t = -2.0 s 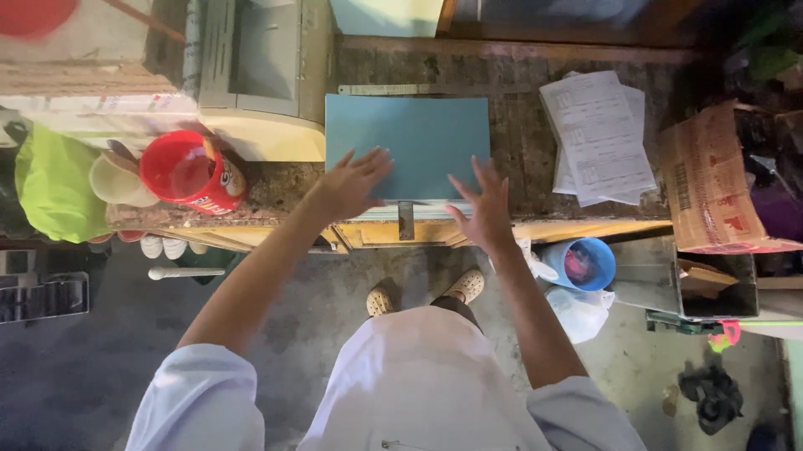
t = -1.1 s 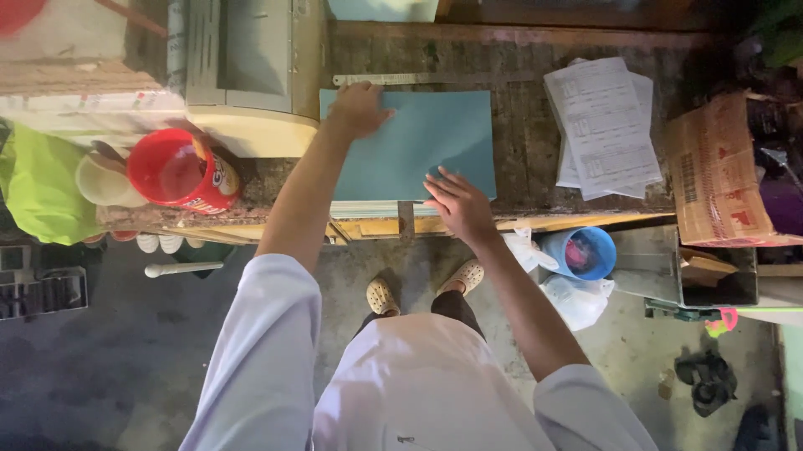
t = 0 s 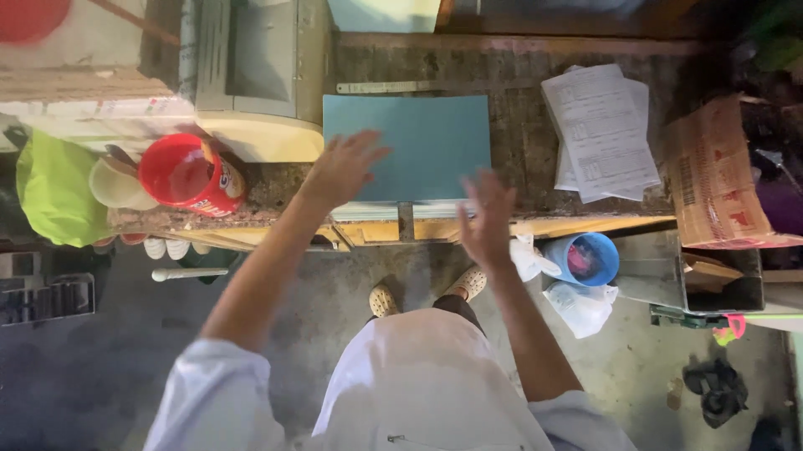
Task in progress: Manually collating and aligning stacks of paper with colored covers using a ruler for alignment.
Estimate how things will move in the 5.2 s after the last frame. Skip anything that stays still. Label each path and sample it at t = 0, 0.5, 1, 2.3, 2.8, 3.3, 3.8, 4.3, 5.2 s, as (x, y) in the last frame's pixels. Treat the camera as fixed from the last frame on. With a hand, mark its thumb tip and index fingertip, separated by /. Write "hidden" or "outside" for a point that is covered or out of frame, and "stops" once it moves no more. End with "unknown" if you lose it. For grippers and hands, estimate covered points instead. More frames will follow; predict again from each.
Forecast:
metal ruler with worn white end: (405, 220) (405, 220) (405, 220) (421, 226) (410, 190) (423, 171) stops
left hand: (373, 178)/(386, 148) (378, 200)/(432, 177) (374, 203)/(437, 183) (380, 205)/(439, 183) (377, 202)/(438, 182) (379, 205)/(437, 181) (368, 196)/(434, 179) (451, 185)/(474, 172) (572, 180)/(558, 181)
right hand: (462, 201)/(467, 176) (434, 218)/(430, 196) (431, 223)/(440, 207) (426, 259)/(423, 267) (409, 215)/(406, 224) (443, 214)/(450, 204) (471, 213)/(480, 188) (512, 207)/(525, 186) (610, 205)/(614, 173)

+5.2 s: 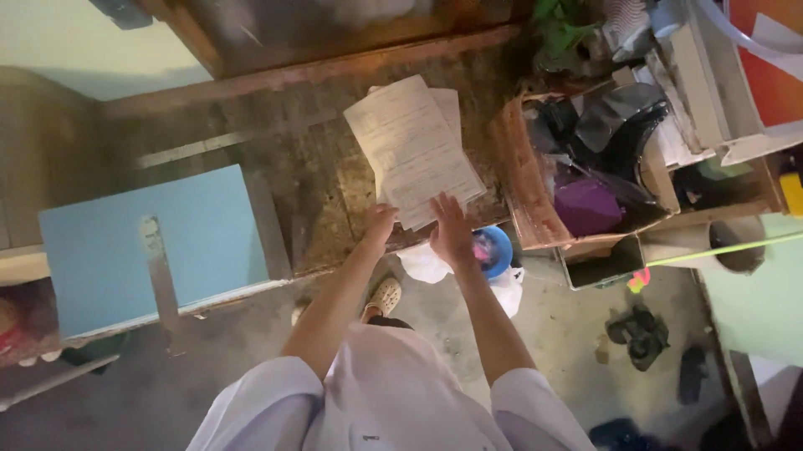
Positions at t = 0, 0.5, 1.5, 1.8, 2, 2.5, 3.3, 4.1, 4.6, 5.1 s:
bundle of printed sheets with blue cover: (413, 150) (412, 146) (434, 168) (434, 161) (442, 156) (444, 146) (448, 173) (487, 152) (459, 137) (438, 171)
left hand: (400, 208)/(393, 208) (416, 181)/(392, 185) (407, 185)/(383, 157) (396, 161)/(373, 146) (409, 156)/(386, 135) (415, 147)/(400, 131) (416, 184)/(412, 185) (406, 172)/(365, 139) (385, 150)/(377, 162) (392, 159)/(368, 139)
right hand: (436, 230)/(429, 198) (420, 218)/(430, 195) (459, 158)/(467, 152) (458, 164)/(483, 151) (461, 163)/(482, 152) (466, 157)/(473, 151) (558, 151)/(503, 179) (567, 143)/(602, 179) (516, 182)/(525, 179) (485, 189)/(502, 188)

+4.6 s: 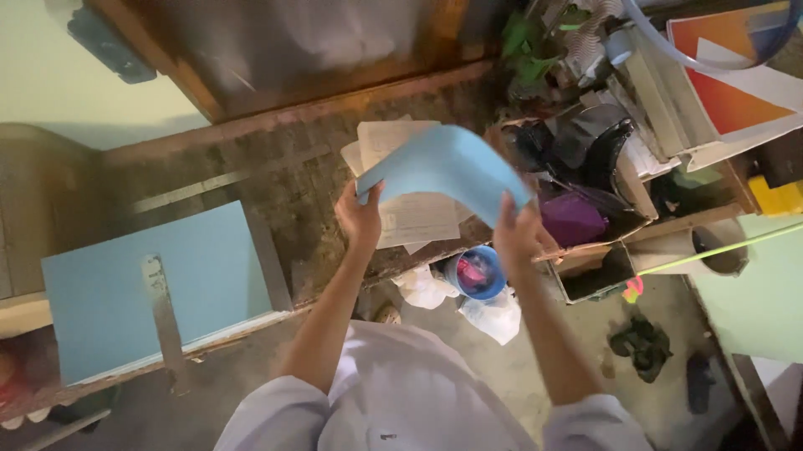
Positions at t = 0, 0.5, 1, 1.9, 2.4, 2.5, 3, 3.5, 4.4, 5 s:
bundle of printed sheets with blue cover: (445, 164) (430, 197) (431, 189) (354, 231) (363, 235) (381, 238) (207, 266) (169, 287) (168, 291) (95, 314)
left hand: (378, 181)/(371, 193) (385, 189)/(361, 172) (386, 180)/(370, 179) (315, 266)/(306, 268) (311, 271)/(308, 269) (313, 270)/(314, 270) (102, 299)/(87, 295) (78, 309)/(59, 300) (73, 306)/(75, 311) outside
right hand: (503, 203)/(510, 199) (474, 211)/(490, 209) (470, 209)/(486, 205) (394, 261)/(402, 258) (412, 265)/(418, 265) (425, 256)/(429, 258) (292, 251)/(303, 231) (238, 264)/(253, 248) (237, 269)/(257, 250) (204, 306)/(217, 284)

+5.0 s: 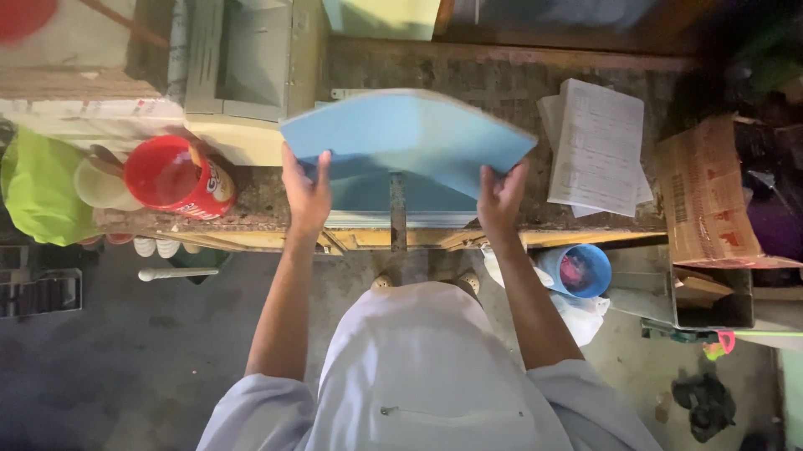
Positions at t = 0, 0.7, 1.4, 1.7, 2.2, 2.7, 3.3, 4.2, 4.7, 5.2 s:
bundle of printed sheets with blue cover: (406, 139) (405, 147) (409, 152) (407, 147) (399, 151) stops
left hand: (329, 147)/(312, 132) (346, 154)/(332, 147) (343, 154)/(327, 141) (343, 152)/(328, 138) (332, 143)/(318, 142) (332, 153)/(315, 153) stops
right hand: (480, 167)/(502, 150) (469, 167)/(489, 155) (469, 167)/(490, 160) (472, 162)/(489, 153) (464, 149)/(478, 139) (465, 153)/(477, 145) (467, 154)/(479, 146) (478, 161)/(492, 148) (466, 221)/(491, 184) (465, 217)/(479, 189)

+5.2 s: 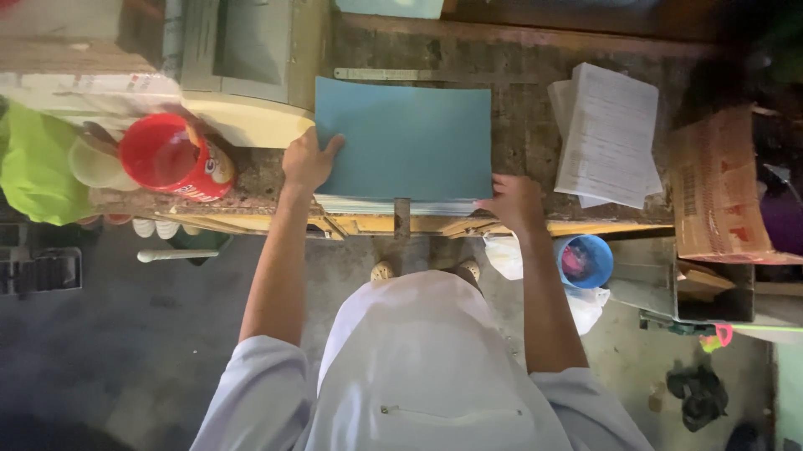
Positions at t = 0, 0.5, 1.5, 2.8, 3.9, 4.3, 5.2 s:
left hand: (340, 135)/(318, 137) (321, 144)/(314, 157) (319, 83)/(311, 108) (320, 75)/(332, 107) (312, 154)/(322, 180) (353, 163)/(356, 133) (371, 196)/(433, 185)
right hand: (470, 205)/(486, 176) (495, 151)/(494, 164) (490, 80)/(498, 105) (502, 73)/(500, 100) (511, 158)/(497, 181) (494, 203)/(513, 192) (426, 222)/(419, 196)

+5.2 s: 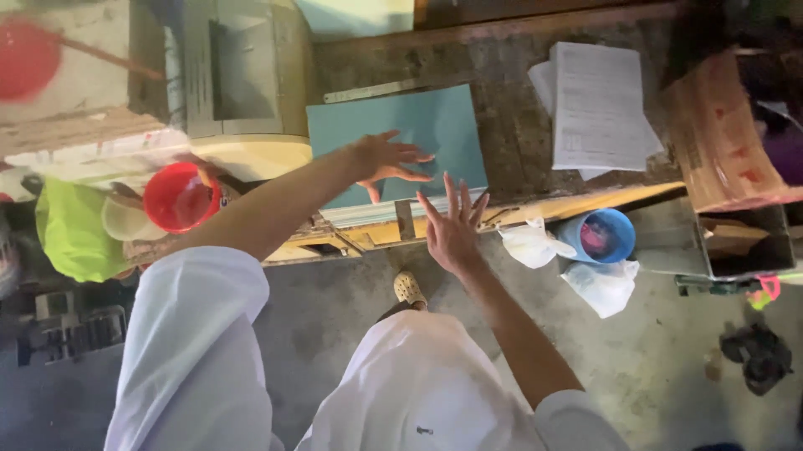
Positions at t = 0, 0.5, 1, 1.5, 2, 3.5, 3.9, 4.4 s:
metal ruler with worn white end: (405, 219) (405, 219) (425, 310) (415, 236) (406, 193) (401, 176) stops
left hand: (374, 203)/(430, 182) (369, 196)/(431, 182) (373, 202)/(436, 182) (371, 197)/(434, 180) (379, 194)/(439, 182) (396, 137)/(395, 109) (430, 97)/(425, 69) (361, 162)/(344, 130)
right hand: (428, 218)/(418, 194) (412, 213)/(407, 219) (443, 351)/(432, 369) (435, 276)/(420, 288) (421, 215)/(411, 232) (499, 200)/(491, 199) (487, 172)/(486, 169) (408, 141)/(406, 114)

